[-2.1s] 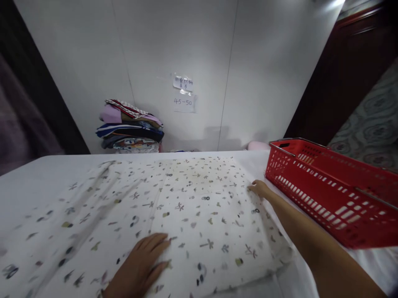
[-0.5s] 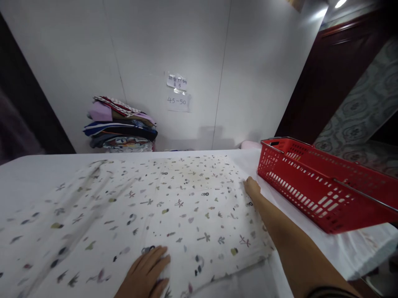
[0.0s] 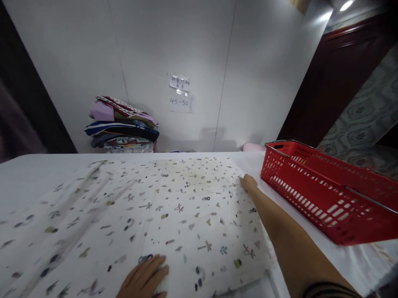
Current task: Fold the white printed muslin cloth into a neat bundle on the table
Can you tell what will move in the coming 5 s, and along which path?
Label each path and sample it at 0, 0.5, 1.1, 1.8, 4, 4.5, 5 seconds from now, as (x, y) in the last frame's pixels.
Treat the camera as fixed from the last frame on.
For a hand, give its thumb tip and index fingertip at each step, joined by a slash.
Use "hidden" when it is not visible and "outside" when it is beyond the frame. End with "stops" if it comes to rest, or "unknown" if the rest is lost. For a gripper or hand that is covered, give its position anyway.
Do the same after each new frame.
white printed muslin cloth: (149, 217) (148, 217) (141, 217) (143, 218) (147, 236) (155, 235) (165, 234)
right hand: (242, 179)/(244, 180) (244, 181)/(247, 182) (260, 209)/(261, 210) (282, 242)/(287, 249) unknown

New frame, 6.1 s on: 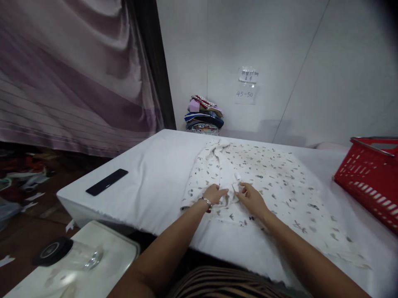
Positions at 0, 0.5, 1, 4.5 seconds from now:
white printed muslin cloth: (258, 184) (249, 179) (234, 175) hidden
left hand: (228, 189)/(221, 188) (215, 182)/(212, 173) (204, 182)/(202, 170) unknown
right hand: (237, 192)/(239, 185) (224, 187)/(224, 186) (207, 184)/(207, 185) unknown

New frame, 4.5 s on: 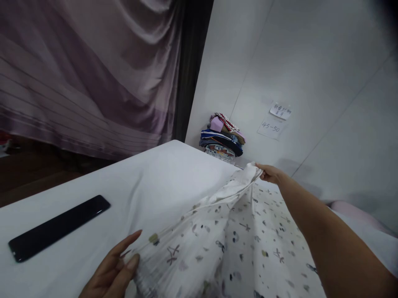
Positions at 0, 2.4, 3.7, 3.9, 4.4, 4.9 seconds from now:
white printed muslin cloth: hidden (184, 228) (255, 267) (255, 248) (262, 272) (255, 259)

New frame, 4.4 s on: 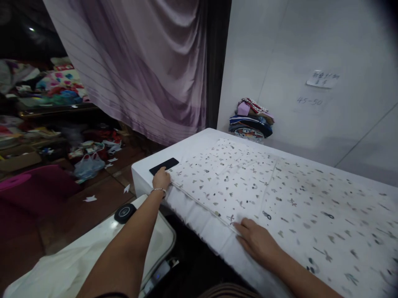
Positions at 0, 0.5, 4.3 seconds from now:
white printed muslin cloth: (267, 195) (263, 188) (262, 187)
right hand: (239, 237)/(231, 228) (224, 213)/(217, 209) (261, 196)/(259, 187)

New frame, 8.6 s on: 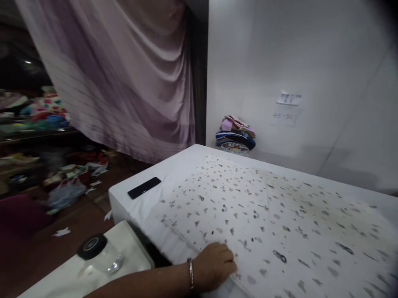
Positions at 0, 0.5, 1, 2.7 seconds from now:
white printed muslin cloth: (267, 214) (260, 213) (252, 205) (252, 207)
left hand: (231, 272)/(229, 271) (184, 240)/(189, 238) (156, 209)/(154, 213) (174, 191)/(171, 190)

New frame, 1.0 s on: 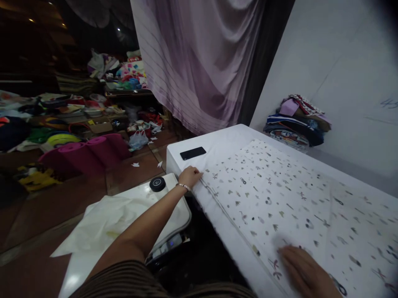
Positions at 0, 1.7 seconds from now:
left hand: (201, 173)/(199, 175) (218, 163)/(215, 161)

